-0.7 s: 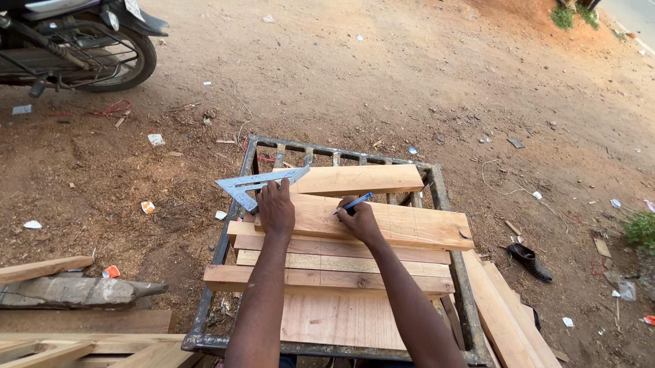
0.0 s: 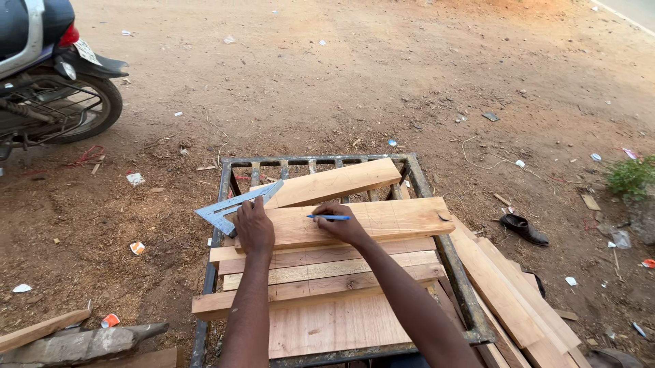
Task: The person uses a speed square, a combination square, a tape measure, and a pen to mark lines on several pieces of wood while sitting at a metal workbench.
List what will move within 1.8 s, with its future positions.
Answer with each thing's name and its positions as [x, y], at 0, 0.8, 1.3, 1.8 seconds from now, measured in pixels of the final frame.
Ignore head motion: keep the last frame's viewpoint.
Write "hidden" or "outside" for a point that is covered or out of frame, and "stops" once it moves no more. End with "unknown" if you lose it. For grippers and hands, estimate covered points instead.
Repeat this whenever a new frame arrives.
blue pen: [329, 217] [333, 212] [333, 213] [339, 207]

